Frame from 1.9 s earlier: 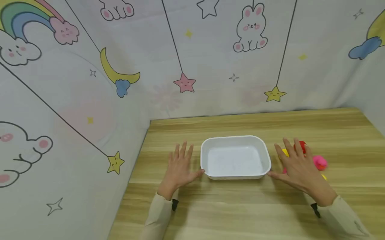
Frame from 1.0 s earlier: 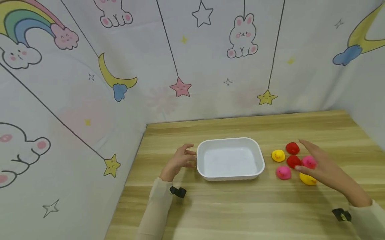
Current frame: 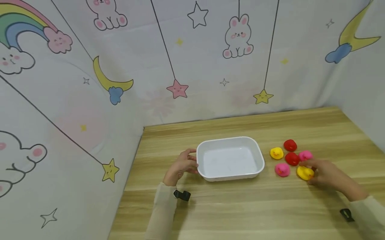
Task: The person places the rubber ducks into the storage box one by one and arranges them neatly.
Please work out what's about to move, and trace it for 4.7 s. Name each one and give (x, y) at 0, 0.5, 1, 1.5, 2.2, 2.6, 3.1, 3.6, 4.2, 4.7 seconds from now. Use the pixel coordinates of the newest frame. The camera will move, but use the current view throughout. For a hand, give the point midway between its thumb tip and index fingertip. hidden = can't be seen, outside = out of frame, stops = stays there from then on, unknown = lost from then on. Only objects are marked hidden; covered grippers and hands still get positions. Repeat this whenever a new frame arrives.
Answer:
yellow rubber duck: (305, 173) (300, 167) (289, 154) (274, 148) (249, 142) (235, 141) (220, 142) (209, 146) (207, 154) (208, 157)
right hand: (298, 173) (293, 166) (284, 153) (270, 149) (245, 143) (231, 141) (217, 142) (207, 148) (205, 156) (207, 159)

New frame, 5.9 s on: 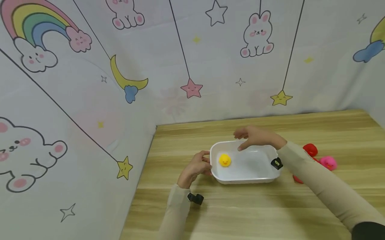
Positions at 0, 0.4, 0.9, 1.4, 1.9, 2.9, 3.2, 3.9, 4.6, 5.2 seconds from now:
red rubber duck: (310, 149) (310, 149) (310, 149) (310, 149) (310, 149) (297, 138) (291, 136) (275, 138) (257, 145) (246, 146)
right hand: (231, 141) (254, 134) (285, 134) (300, 144) (300, 150) (287, 137) (281, 136) (267, 137) (250, 145) (239, 147)

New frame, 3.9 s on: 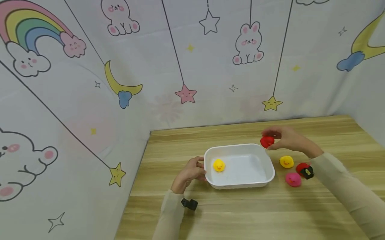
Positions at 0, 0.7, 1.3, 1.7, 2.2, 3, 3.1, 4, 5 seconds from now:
red rubber duck: (267, 141) (250, 148) (240, 150) (235, 153) (233, 156) (232, 161) (232, 162) (235, 163) (235, 163)
right hand: (259, 141) (243, 148) (233, 151) (229, 154) (226, 157) (227, 162) (227, 163) (233, 152) (285, 150)

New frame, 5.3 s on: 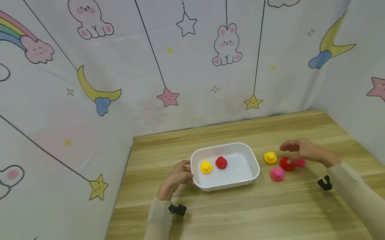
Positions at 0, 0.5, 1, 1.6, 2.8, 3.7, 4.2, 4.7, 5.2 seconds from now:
pink rubber duck: (300, 163) (300, 163) (296, 159) (292, 152) (237, 155) (235, 164) (235, 162) stops
right hand: (278, 154) (289, 159) (288, 158) (286, 150) (232, 155) (231, 158) (230, 162) (243, 148) (265, 152)

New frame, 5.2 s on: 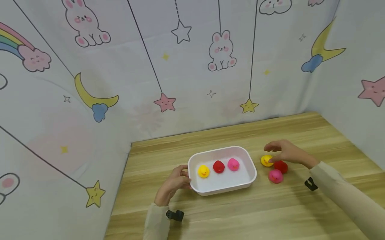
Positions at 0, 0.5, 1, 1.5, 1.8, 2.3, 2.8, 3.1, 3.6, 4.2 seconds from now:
red rubber duck: (281, 167) (281, 167) (282, 165) (277, 156) (270, 154) (256, 155) (236, 159) (225, 164) (212, 176) (207, 182)
right hand: (261, 155) (274, 165) (275, 164) (271, 155) (264, 154) (251, 155) (230, 159) (219, 165) (206, 175) (202, 181)

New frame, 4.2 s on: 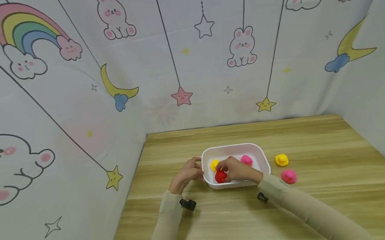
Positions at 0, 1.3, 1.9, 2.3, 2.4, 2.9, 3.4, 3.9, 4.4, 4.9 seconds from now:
yellow rubber duck: (282, 160) (282, 160) (282, 160) (282, 160) (282, 160) (283, 157) (281, 152) (269, 152) (255, 157) (240, 167)
right hand: (216, 175) (229, 164) (258, 151) (277, 153) (277, 155) (276, 158) (273, 152) (261, 152) (248, 157) (234, 167)

